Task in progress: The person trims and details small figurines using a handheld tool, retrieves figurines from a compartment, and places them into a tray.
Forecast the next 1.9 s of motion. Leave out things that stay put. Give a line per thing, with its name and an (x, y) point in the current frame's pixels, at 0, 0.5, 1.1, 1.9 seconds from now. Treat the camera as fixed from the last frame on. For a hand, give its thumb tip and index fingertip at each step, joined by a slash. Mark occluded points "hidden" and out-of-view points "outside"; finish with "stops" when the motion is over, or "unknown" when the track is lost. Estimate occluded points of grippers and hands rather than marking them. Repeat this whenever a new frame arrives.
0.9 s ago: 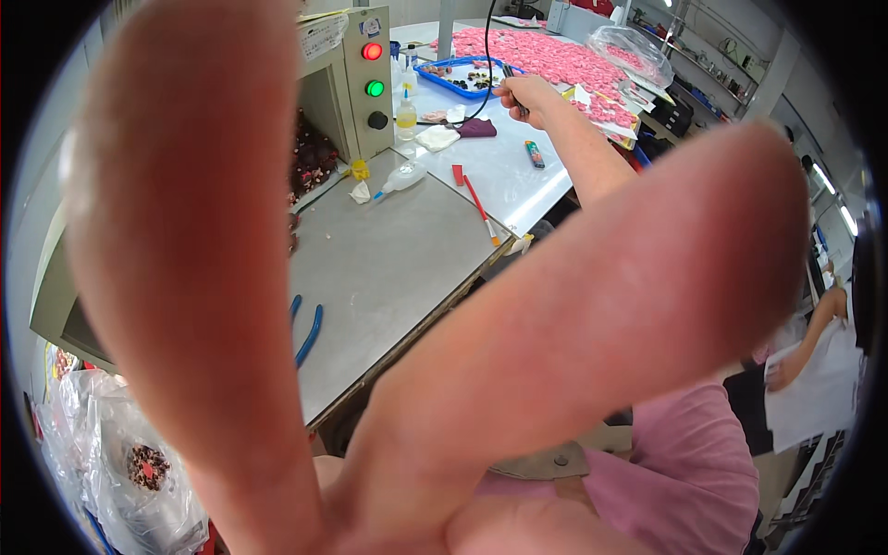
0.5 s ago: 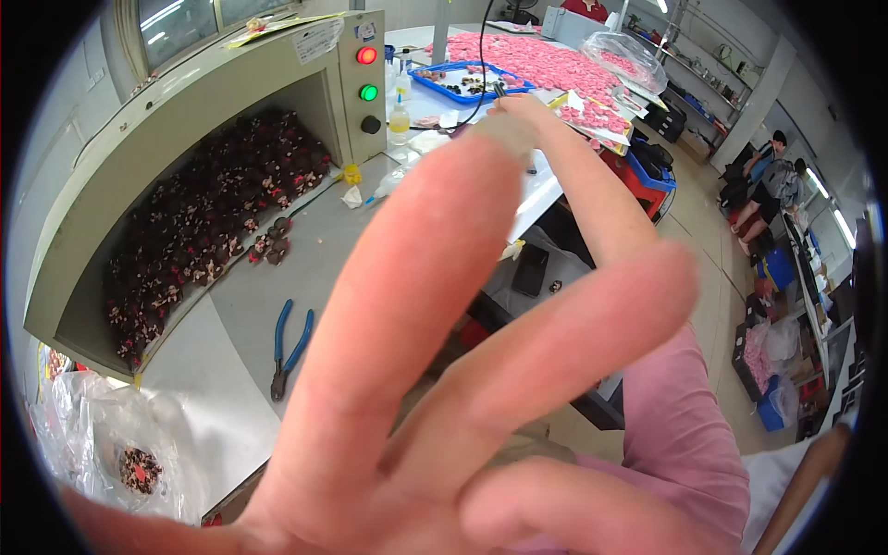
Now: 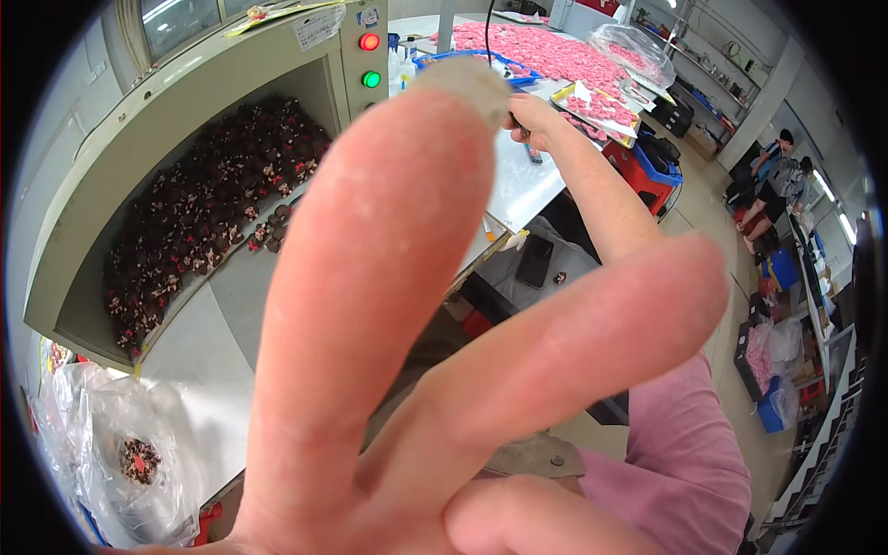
black tweezers: (518, 125) (479, 151) (403, 213) (403, 209)
left hand: (207, 272)/(402, 135) (247, 288)/(301, 246) (346, 331)/(344, 289) (315, 279)/(293, 235)
right hand: (494, 104)/(489, 106) (476, 151)/(465, 146) (417, 220)/(408, 202) (414, 217)/(402, 202)

